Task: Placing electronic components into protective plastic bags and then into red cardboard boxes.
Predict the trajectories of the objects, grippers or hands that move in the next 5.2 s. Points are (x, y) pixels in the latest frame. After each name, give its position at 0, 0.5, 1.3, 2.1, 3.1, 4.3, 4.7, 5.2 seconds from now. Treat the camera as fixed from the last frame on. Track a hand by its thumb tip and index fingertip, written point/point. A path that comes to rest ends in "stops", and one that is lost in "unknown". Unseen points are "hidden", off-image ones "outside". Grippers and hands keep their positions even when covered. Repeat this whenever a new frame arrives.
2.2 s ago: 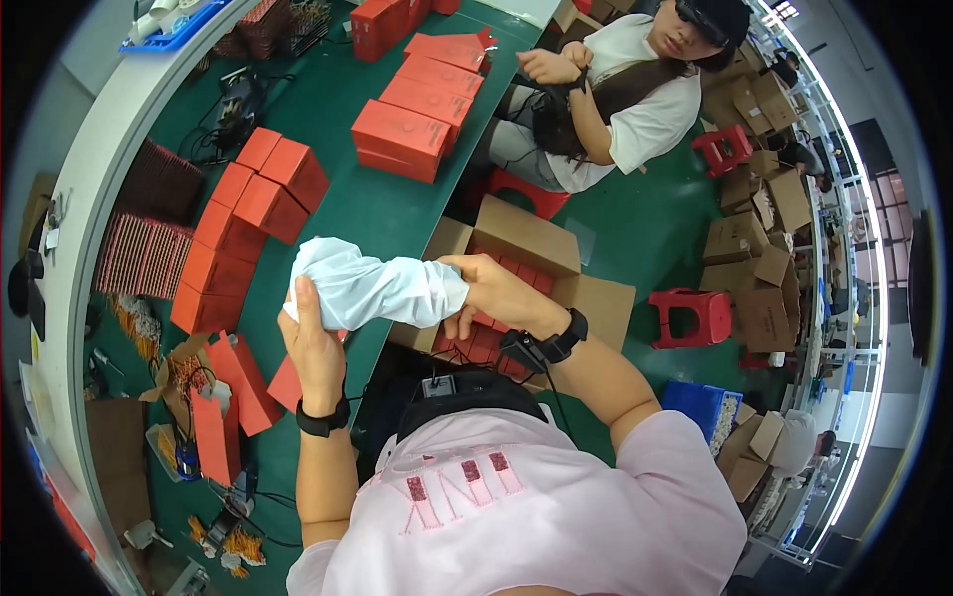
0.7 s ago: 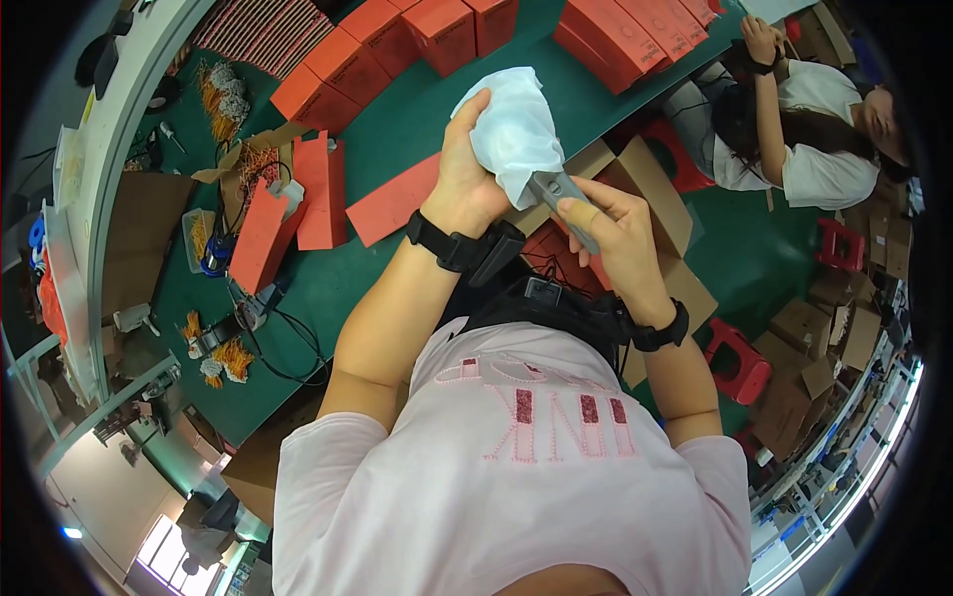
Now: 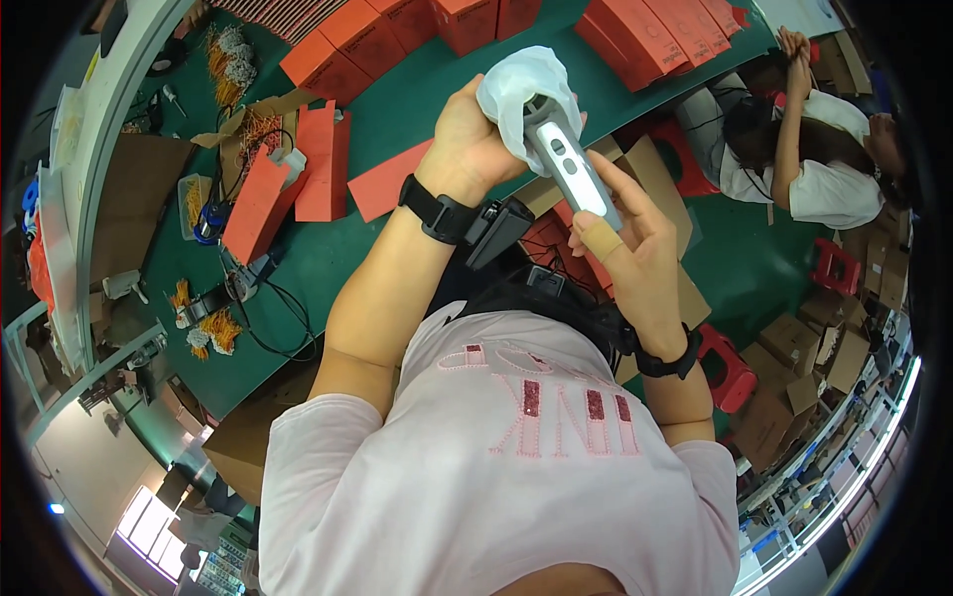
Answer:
white protective bag: (524, 86) (525, 106) (579, 127) (545, 160) (503, 136) (493, 144) (502, 134) (473, 146)
gray handheld electronic device: (566, 161) (595, 180) (589, 191) hidden hidden hidden hidden hidden
clear plastic tray: hidden hidden (492, 123) (492, 123) (492, 123) (482, 128) (488, 122) (440, 133)
red cardboard box: (387, 182) (387, 182) (387, 182) (387, 182) (395, 176) (391, 174) (400, 168) (399, 149)
left hand: (498, 73)/(549, 61) (464, 67)/(522, 55) (564, 132)/(594, 144) (561, 194)/(572, 188) (472, 180)/(453, 134) (464, 186)/(445, 134) (482, 179)/(453, 123) (500, 180)/(437, 143)
right hand: (572, 220)/(580, 164) (604, 218)/(623, 165) (586, 190)/(604, 155) (575, 212)/(571, 207) (549, 141)/(509, 113) (494, 132)/(496, 133) (516, 115)/(506, 117) (490, 144)/(486, 104)

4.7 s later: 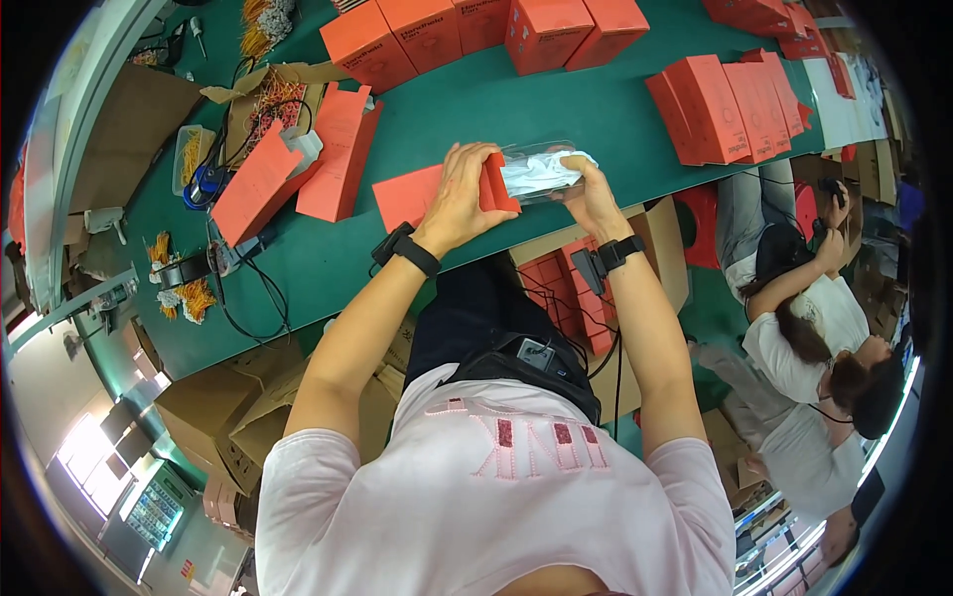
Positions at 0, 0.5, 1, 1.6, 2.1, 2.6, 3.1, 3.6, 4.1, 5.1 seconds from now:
white protective bag: (542, 173) (521, 195) (470, 226) (470, 242) (435, 215) (484, 205) (493, 188) (493, 184) (504, 186) hidden
clear plastic tray: (538, 164) (502, 188) (439, 223) (445, 242) (472, 222) (524, 218) (532, 191) (519, 181) (500, 183) hidden
red cardboard box: (432, 194) (446, 187) (423, 190) (475, 172) (504, 171) (511, 218) (487, 198) (498, 186) (504, 187) (506, 181)
left hand: (510, 216)/(498, 150) (533, 231)/(479, 177) (497, 244)/(435, 200) (497, 242)/(457, 201) (457, 231)/(440, 173) (478, 230)/(479, 161) (493, 224)/(475, 152) (501, 225)/(464, 150) (508, 237)/(484, 163) (527, 227)/(522, 154)
right hand: (564, 158)/(551, 155) (542, 201)/(548, 152) (507, 206)/(484, 176) (514, 247)/(490, 204) (492, 228)/(491, 213) (537, 211)/(519, 199) (544, 198)/(528, 181) (538, 173)/(572, 129) (544, 209)/(542, 196) (527, 190)/(538, 156)

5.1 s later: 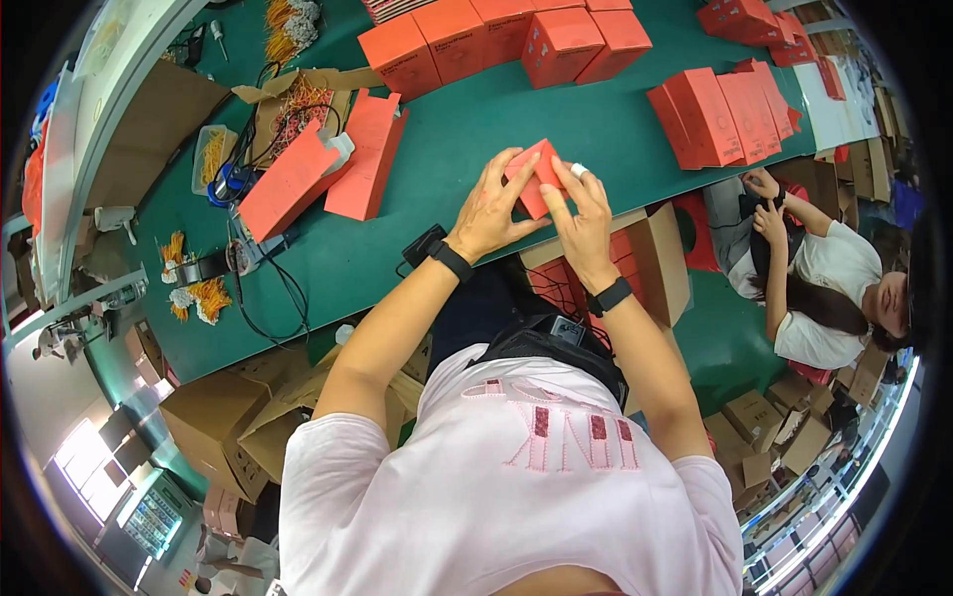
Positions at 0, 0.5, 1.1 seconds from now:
left hand: (545, 226)/(542, 159) (548, 221)/(520, 146) (555, 217)/(517, 153)

